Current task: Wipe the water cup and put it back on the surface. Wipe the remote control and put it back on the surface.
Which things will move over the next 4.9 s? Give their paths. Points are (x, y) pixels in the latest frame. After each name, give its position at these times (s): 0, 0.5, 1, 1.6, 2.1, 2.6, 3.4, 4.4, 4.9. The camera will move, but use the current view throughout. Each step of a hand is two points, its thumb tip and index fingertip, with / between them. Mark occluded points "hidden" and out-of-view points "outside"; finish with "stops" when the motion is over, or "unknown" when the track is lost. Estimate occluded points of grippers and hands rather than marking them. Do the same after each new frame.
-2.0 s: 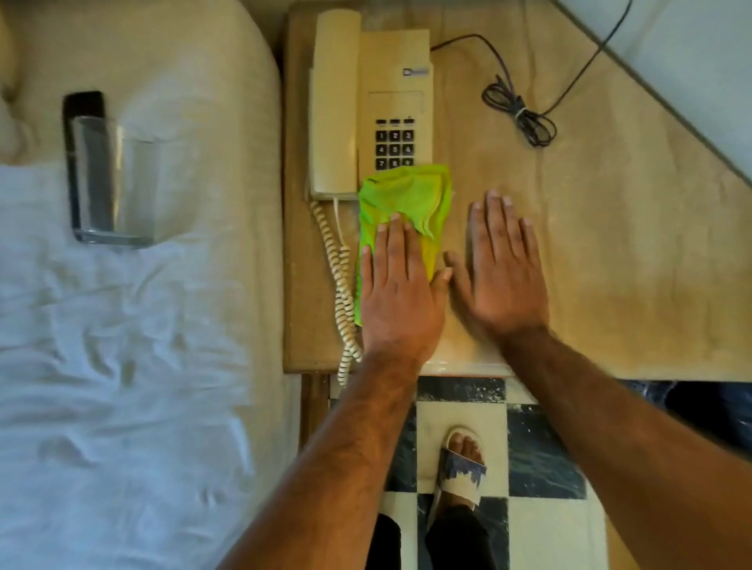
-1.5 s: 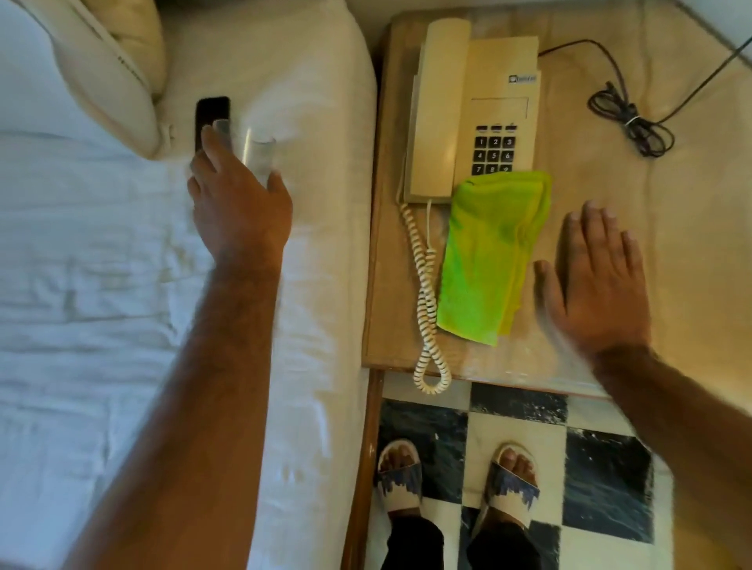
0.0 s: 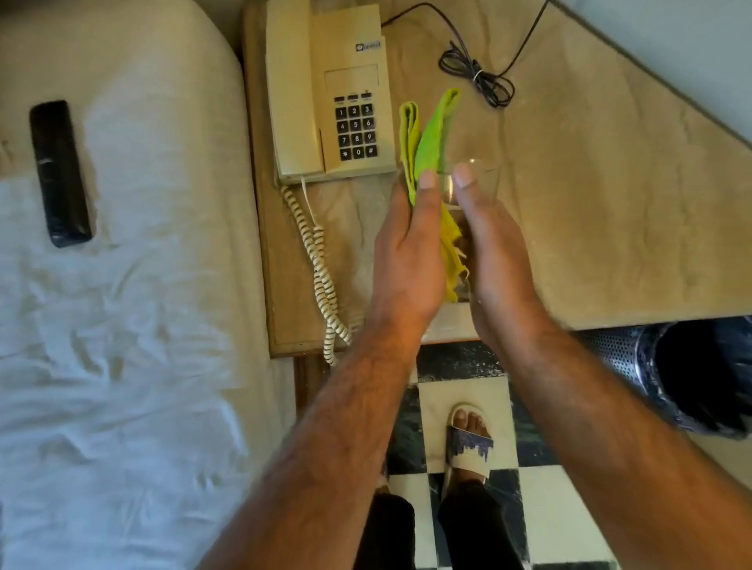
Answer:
clear drinking glass: (470, 217) (483, 216) (502, 197) (477, 172) (473, 228) (469, 151) (446, 101) stops
yellow-green rag: (432, 194) (455, 186) (490, 242) (465, 230) (454, 281) (367, 243) (373, 238) (362, 255) (362, 255)
black remote control: (61, 173) (61, 173) (61, 173) (61, 173) (61, 173) (61, 173) (61, 173) (46, 157) (439, 232)
left hand: (425, 177)/(432, 165) (452, 170)/(433, 135) (454, 206)/(478, 225) (435, 201)/(454, 199) (434, 227)/(459, 235) (335, 221)/(365, 246) (407, 262)/(368, 227) (61, 184)/(53, 176) (416, 242)/(433, 230)
right hand: (459, 175)/(434, 211) (472, 173)/(443, 196) (546, 138)/(514, 156) (469, 138)/(460, 180) (438, 202)/(458, 217) (440, 135)/(471, 140) (432, 165)/(467, 122) (430, 231)/(470, 187) (473, 194)/(411, 190)

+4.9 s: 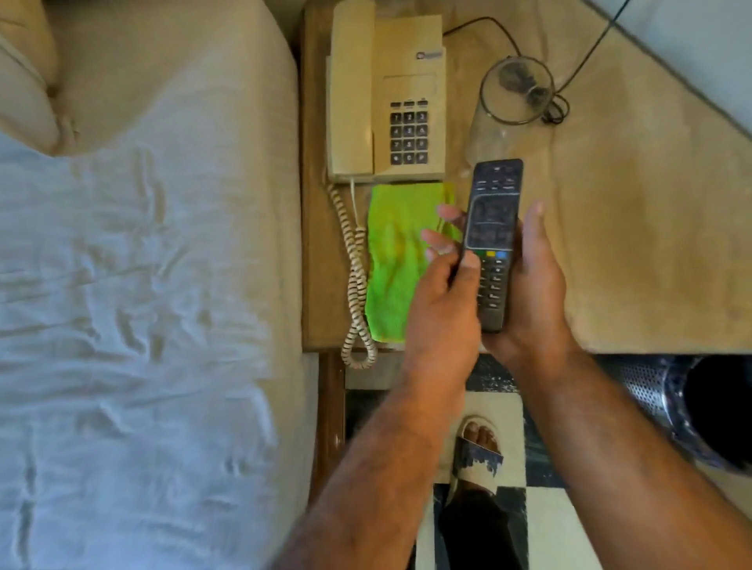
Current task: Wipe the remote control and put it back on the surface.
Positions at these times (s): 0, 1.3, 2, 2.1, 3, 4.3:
yellow-green rag: (405, 259) (541, 259) (507, 267) (492, 246) (407, 204) (400, 234)
black remote control: (490, 243) (545, 260) (524, 278) (505, 289) (494, 230) (488, 236)
left hand: (468, 252)/(483, 241) (523, 298)/(525, 255) (493, 267)/(494, 235) (479, 231)/(479, 206) (420, 237)/(407, 194) (466, 351)/(472, 356)
right hand: (528, 209)/(462, 199) (536, 232)/(512, 247) (522, 246)/(486, 247) (515, 252)/(486, 240) (493, 207)/(491, 229) (551, 226)/(595, 188)

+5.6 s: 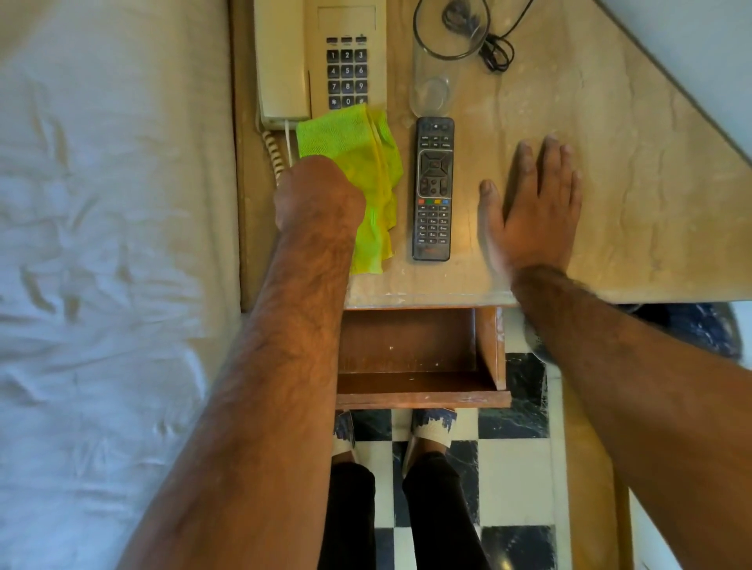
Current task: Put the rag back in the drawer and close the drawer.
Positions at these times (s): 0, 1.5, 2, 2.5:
yellow-green rag: (353, 182) (396, 339) (396, 339) hidden
left hand: (345, 190)/(320, 184) (407, 356)/(399, 354) unknown

